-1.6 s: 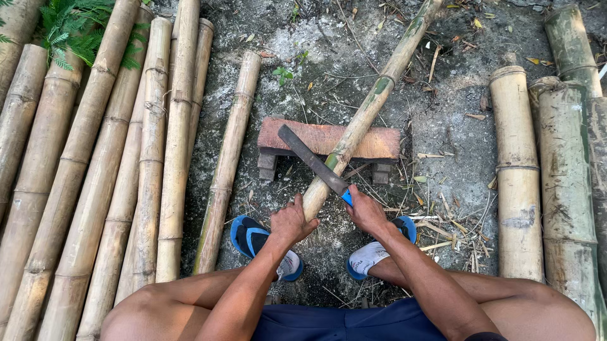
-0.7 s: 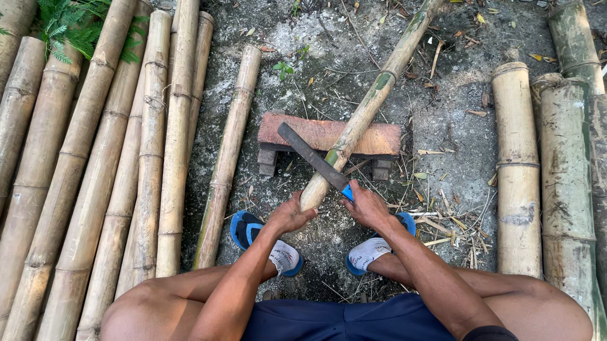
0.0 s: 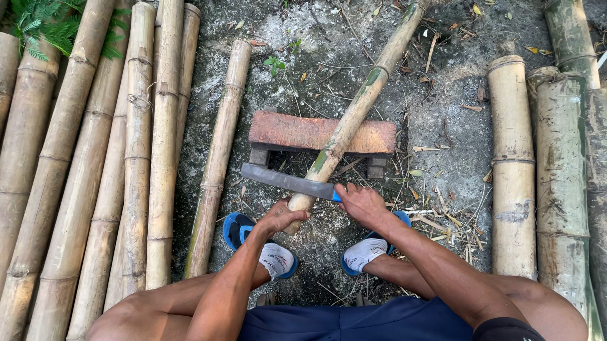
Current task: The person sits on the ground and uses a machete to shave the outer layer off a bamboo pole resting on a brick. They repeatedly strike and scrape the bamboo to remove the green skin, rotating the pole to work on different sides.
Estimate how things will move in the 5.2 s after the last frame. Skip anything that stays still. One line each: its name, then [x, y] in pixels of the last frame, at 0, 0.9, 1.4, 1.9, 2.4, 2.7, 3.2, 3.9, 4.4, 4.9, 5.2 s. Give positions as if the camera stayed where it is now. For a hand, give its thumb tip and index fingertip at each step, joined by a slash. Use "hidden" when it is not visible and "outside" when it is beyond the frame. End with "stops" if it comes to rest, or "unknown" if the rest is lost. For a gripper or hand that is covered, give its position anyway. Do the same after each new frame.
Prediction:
bamboo pole with green patches: [358, 108] [351, 114] [349, 113] [348, 117] stops
machete with blue handle: [299, 185] [317, 155] [321, 159] [303, 188] [314, 164] [403, 132] [335, 151] [319, 164] [319, 160] [326, 152] [317, 168]
left hand: [307, 217]/[303, 207] [301, 221]/[296, 210] [298, 223]/[293, 211] [299, 223]/[296, 210] [296, 221]/[294, 212] [292, 232]/[289, 216] [300, 231]/[291, 213] [300, 234]/[290, 216] [300, 234]/[293, 218] [301, 232]/[297, 216] [301, 230]/[298, 216]
right hand: [341, 201]/[346, 188] [347, 193]/[353, 185] [360, 185]/[364, 179] [347, 197]/[347, 190] [349, 199]/[353, 190] [398, 165]/[412, 162] [355, 184]/[368, 178] [339, 186]/[356, 185] [342, 179]/[357, 181] [345, 176]/[358, 180] [343, 188]/[358, 187]

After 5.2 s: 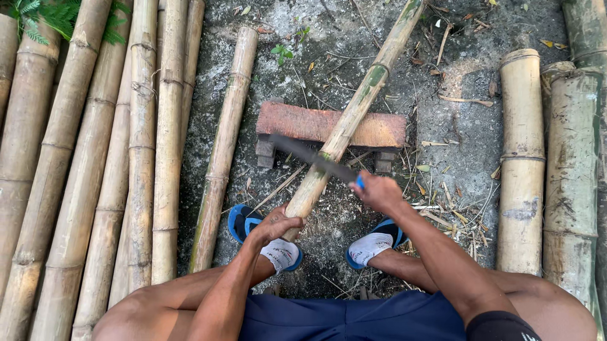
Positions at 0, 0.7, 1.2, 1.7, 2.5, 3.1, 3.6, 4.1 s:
machete with blue handle: [322, 163] [299, 202] [345, 146] [323, 162] [302, 202] [354, 130] [305, 197] [325, 165]
right hand: [349, 185]/[363, 184] [334, 204]/[349, 198] [358, 173]/[373, 177] [346, 184]/[360, 187] [336, 204]/[353, 196] [372, 155]/[389, 165] [340, 209]/[356, 201] [349, 186]/[365, 187]

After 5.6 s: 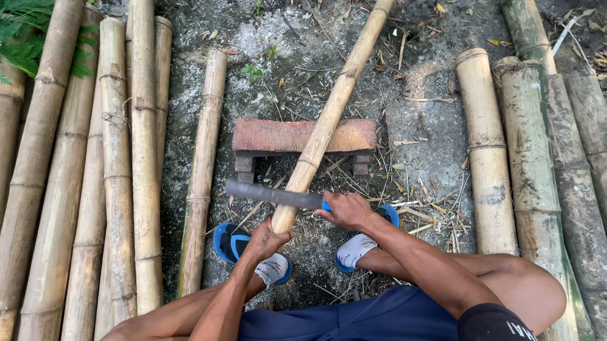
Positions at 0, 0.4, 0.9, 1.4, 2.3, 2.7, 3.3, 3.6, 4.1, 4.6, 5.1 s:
bamboo pole with green patches: [332, 114] [333, 114] [335, 113] [344, 115] [339, 120] [337, 120] [335, 121] [335, 118] [331, 117] [337, 114] [338, 121]
machete with blue handle: [286, 198] [310, 160] [291, 181] [349, 146] [346, 136] [290, 205] [346, 138] [310, 166] [293, 178] [316, 158] [319, 164]
right hand: [320, 207]/[335, 198] [331, 185]/[346, 185] [321, 200]/[336, 197] [365, 171]/[379, 177] [359, 160]/[370, 172] [320, 217]/[333, 208] [356, 169]/[370, 176] [331, 195]/[347, 194] [325, 199]/[339, 197] [337, 184]/[351, 184] [339, 184]/[356, 187]

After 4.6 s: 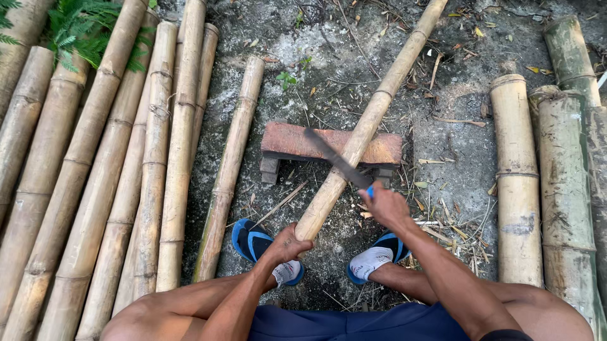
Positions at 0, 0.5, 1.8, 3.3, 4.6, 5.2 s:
bamboo pole with green patches: [367, 124] [368, 131] [365, 129] [358, 123] [290, 153] [292, 157]
machete with blue handle: [342, 165] [344, 171] [327, 178] [361, 151] [297, 146] [291, 149]
left hand: [312, 248]/[304, 232] [315, 248]/[305, 229] [317, 242]/[308, 224] [331, 208]/[305, 173] [264, 214]/[246, 189] [263, 226]/[245, 209]
right hand: [360, 192]/[375, 194] [363, 192]/[379, 198] [349, 205]/[364, 209] [374, 181]/[387, 187] [319, 165]/[334, 161] [313, 168]/[330, 168]

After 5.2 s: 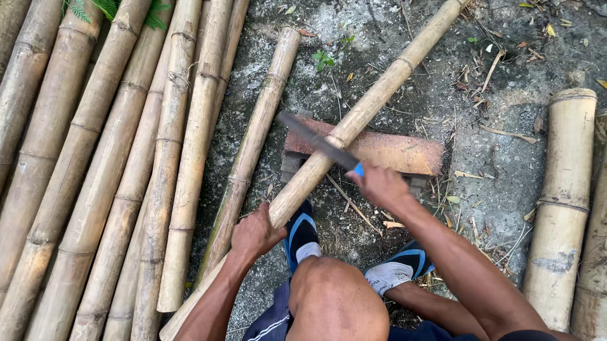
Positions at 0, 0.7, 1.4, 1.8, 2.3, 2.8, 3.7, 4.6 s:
machete with blue handle: [325, 147] [361, 133] [342, 137] [334, 138] [336, 147] [410, 119] [315, 163] [353, 134]
left hand: [282, 232]/[264, 207] [280, 237]/[262, 216] [288, 234]/[279, 214] [289, 233]/[285, 220] [282, 245]/[279, 231] [278, 243]/[275, 226] [290, 237]/[277, 222] [289, 235]/[285, 224]
right hand: [348, 175]/[366, 175] [370, 155]/[384, 161] [361, 164]/[377, 166] [350, 170]/[367, 170] [356, 174]/[374, 175] [413, 155]/[426, 162] [342, 193]/[360, 190] [371, 157]/[386, 163]

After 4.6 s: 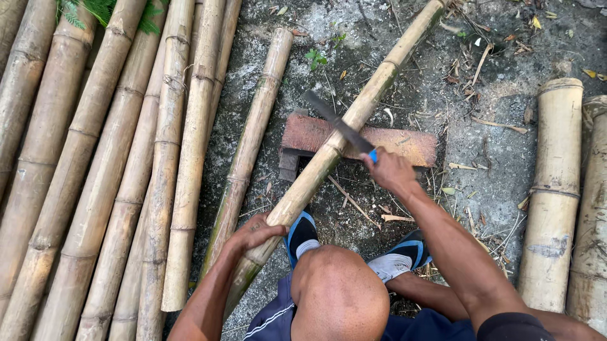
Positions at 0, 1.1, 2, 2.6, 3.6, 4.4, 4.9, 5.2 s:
machete with blue handle: [345, 130] [365, 123] [294, 199] [287, 198] [326, 133] [316, 148] [287, 201] [344, 130]
left hand: [287, 231]/[282, 221] [281, 230]/[270, 212] [287, 228]/[275, 213] [286, 229]/[279, 214] [289, 235]/[268, 199] [287, 235]/[272, 214] [289, 234]/[280, 216] [288, 234]/[281, 219]
right hand: [363, 151]/[379, 156] [381, 145]/[396, 153] [330, 210]/[348, 198] [321, 209]/[339, 197] [343, 163]/[359, 166] [338, 170]/[356, 169] [324, 212]/[341, 201] [361, 151]/[375, 158]

